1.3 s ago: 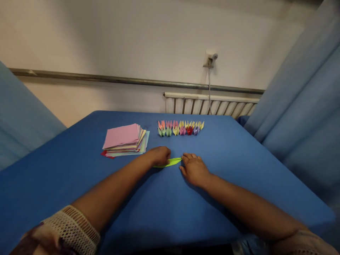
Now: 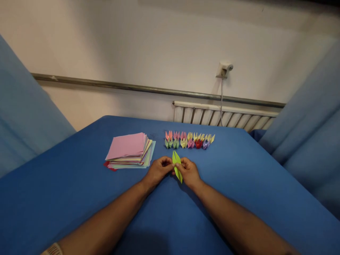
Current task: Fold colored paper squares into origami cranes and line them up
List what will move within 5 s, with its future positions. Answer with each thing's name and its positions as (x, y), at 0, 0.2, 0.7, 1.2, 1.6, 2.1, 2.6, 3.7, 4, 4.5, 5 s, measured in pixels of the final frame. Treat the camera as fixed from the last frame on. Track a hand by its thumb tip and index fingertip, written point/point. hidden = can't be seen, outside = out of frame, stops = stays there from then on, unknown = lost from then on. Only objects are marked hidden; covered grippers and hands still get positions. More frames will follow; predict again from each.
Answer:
lime green origami paper: (177, 166) (175, 169) (175, 170) (175, 172) (176, 171) (176, 172) (175, 169) (174, 169) (173, 170) (175, 174) (174, 172)
left hand: (177, 164)/(173, 166) (176, 163)/(173, 166) (172, 158)/(172, 160) (172, 160)/(172, 164) (172, 159)/(172, 161) (170, 157)/(170, 163) (173, 160)/(172, 165) (172, 159)/(173, 166) (170, 158)/(172, 165) (173, 159)/(174, 160) (168, 154)/(172, 160)
right hand: (174, 164)/(175, 165) (172, 166)/(174, 166) (172, 167)/(174, 167) (172, 168)/(174, 170) stops

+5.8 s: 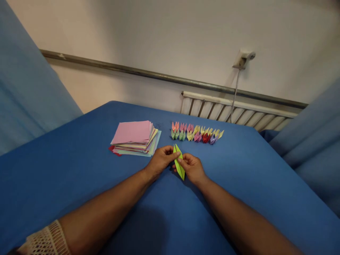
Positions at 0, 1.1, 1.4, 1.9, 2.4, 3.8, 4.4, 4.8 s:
lime green origami paper: (179, 162) (182, 155) (180, 155) (180, 157) (180, 157) (179, 166) (182, 160) (181, 158)
right hand: (177, 157)/(178, 161) (182, 153)/(183, 159) (183, 152)/(183, 157) (184, 152)/(183, 158) (182, 155)/(183, 158) (175, 162)/(179, 165) (180, 155)/(182, 159) (182, 153)/(185, 152)

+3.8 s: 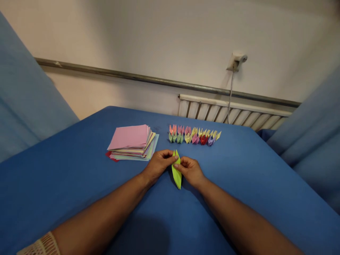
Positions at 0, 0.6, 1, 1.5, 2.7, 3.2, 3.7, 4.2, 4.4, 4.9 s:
lime green origami paper: (177, 170) (180, 164) (179, 162) (180, 160) (180, 161) (179, 164) (180, 164) (181, 160) (182, 155) (179, 155)
right hand: (173, 165)/(178, 169) (178, 158)/(181, 162) (180, 156)/(183, 155) (182, 156)/(184, 154) (181, 158)/(184, 155) (181, 161)/(184, 164) (181, 160)/(184, 163) (182, 157)/(184, 160) (182, 158)/(182, 159) (181, 156)/(185, 155)

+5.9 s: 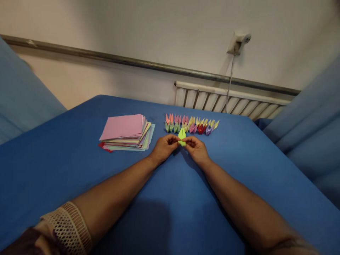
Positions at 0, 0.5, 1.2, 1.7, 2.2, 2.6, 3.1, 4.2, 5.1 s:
right hand: (183, 145)/(184, 142) (182, 143)/(185, 142) (185, 139)/(185, 145) (184, 141)/(186, 147) (182, 141)/(185, 146) (186, 138)/(183, 143) (181, 142)/(185, 144) (186, 142)/(186, 142) (183, 144)/(184, 144)

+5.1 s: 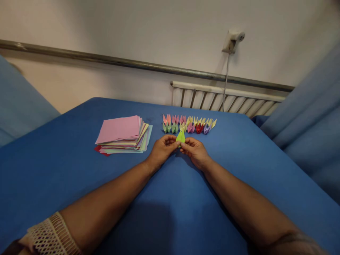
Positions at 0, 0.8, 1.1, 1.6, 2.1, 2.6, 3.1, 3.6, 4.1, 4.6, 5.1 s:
left hand: (182, 143)/(178, 141) (181, 143)/(177, 144) (179, 141)/(174, 142) (181, 145)/(178, 144) (182, 145)/(178, 144) (183, 145)/(178, 145) (183, 145)/(178, 145) (181, 143)/(176, 143) (181, 143)/(177, 141) (178, 137)/(175, 138) (179, 140)/(176, 136)
right hand: (181, 144)/(182, 144) (178, 144)/(180, 145) (178, 145)/(181, 147) (183, 143)/(182, 140) (182, 144)/(179, 143) (182, 142)/(181, 144) (184, 140)/(184, 142) (183, 140)/(183, 141) (174, 148)/(176, 152) stops

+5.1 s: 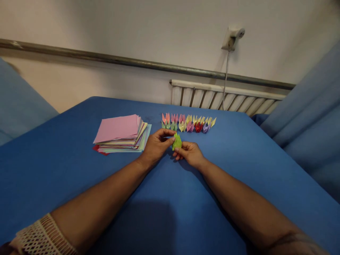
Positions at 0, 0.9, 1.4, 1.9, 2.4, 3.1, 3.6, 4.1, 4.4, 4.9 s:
left hand: (178, 139)/(175, 135) (177, 137)/(173, 138) (181, 142)/(180, 147) (180, 140)/(177, 142) (184, 144)/(180, 149) (181, 145)/(182, 146) (181, 146)/(182, 148) stops
right hand: (172, 148)/(175, 151) (173, 148)/(175, 151) (175, 145)/(177, 149) (179, 143)/(179, 144) (180, 140)/(181, 142) (181, 141)/(180, 143) (181, 142)/(180, 143) (181, 142)/(180, 143) (180, 144)/(180, 143) (183, 146)/(181, 145)

